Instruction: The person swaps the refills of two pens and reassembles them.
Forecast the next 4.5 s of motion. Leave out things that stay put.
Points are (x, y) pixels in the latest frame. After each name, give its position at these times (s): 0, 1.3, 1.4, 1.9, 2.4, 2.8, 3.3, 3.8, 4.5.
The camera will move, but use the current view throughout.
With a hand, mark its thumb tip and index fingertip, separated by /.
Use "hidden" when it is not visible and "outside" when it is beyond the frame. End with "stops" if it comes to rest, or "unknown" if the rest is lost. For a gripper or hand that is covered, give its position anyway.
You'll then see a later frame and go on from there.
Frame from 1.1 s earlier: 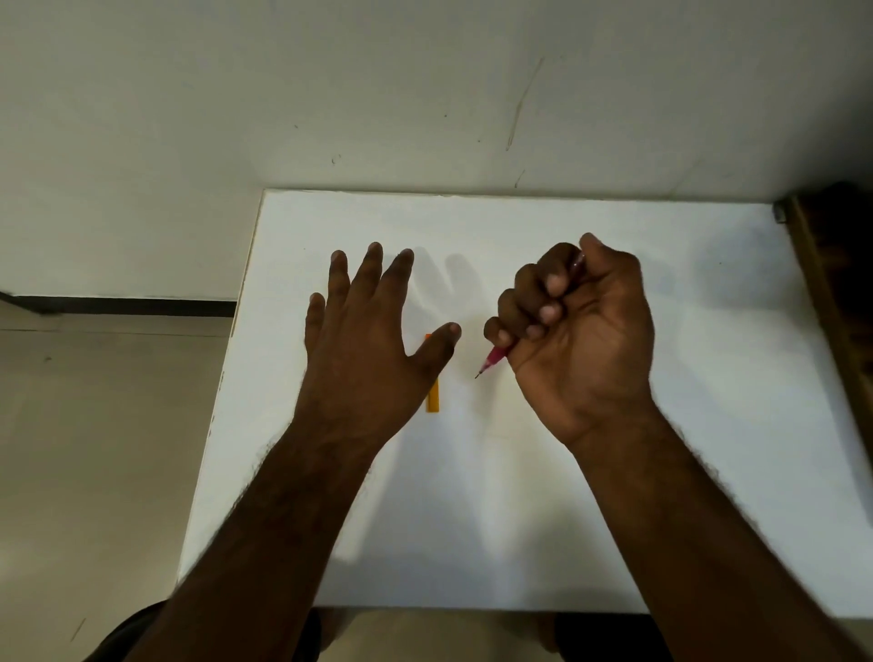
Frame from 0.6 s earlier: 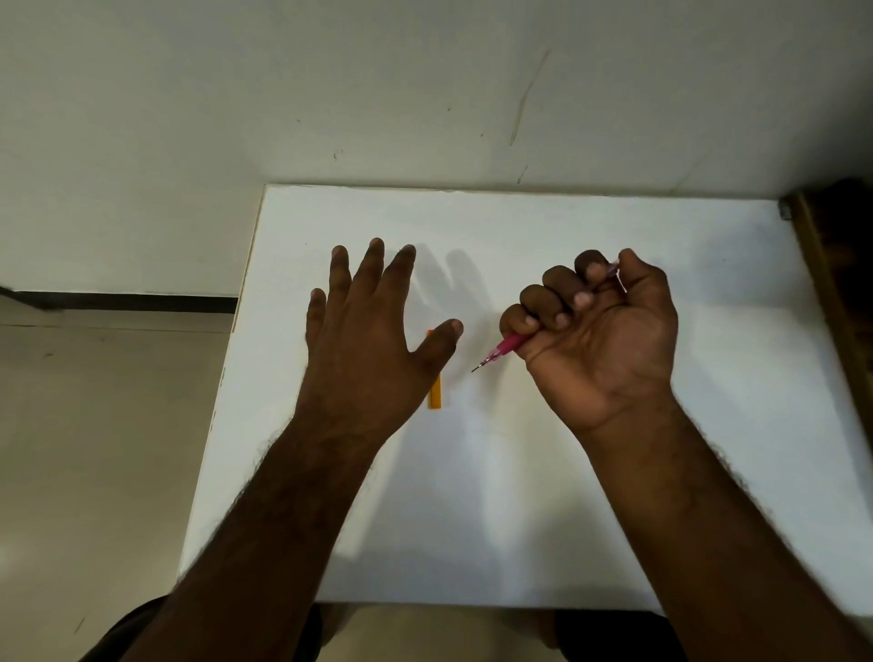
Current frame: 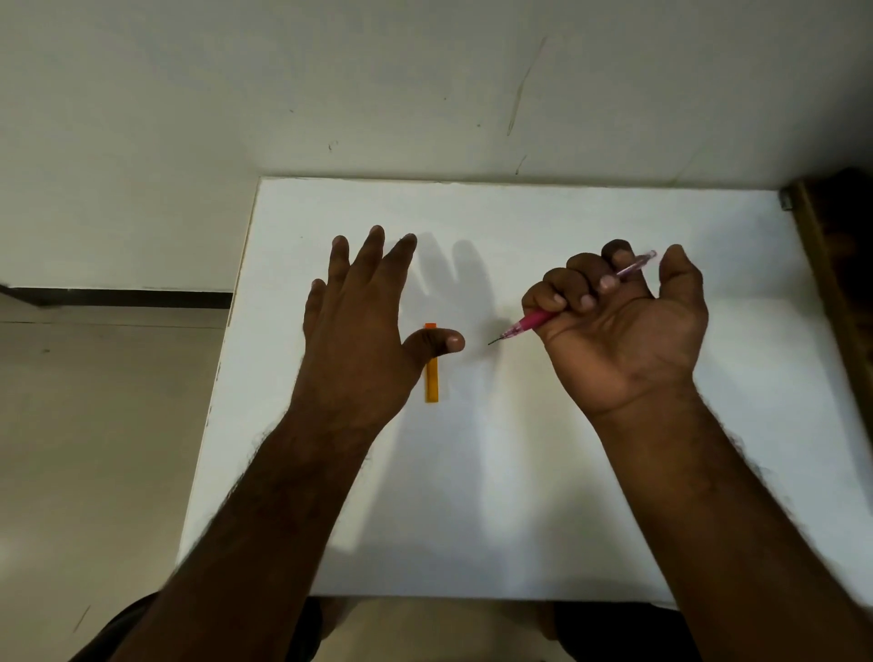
pink mechanical pen: (576, 296) (570, 299) (580, 296) (593, 296) (554, 282) (524, 315) (506, 352) (502, 360) (505, 365)
left hand: (462, 327)/(402, 233) (482, 330)/(419, 233) (475, 331)/(419, 235) (452, 326)/(417, 241) (433, 335)/(419, 286) (424, 334)/(412, 295) (443, 354)/(438, 307) (442, 358)/(439, 313) (456, 318)/(420, 265)
right hand: (646, 248)/(620, 270) (640, 251)/(617, 277) (653, 258)/(626, 282) (657, 263)/(645, 283) (581, 247)/(556, 225) (526, 265)/(514, 269) (478, 309)/(507, 289) (473, 314)/(505, 299) (479, 281)/(514, 275)

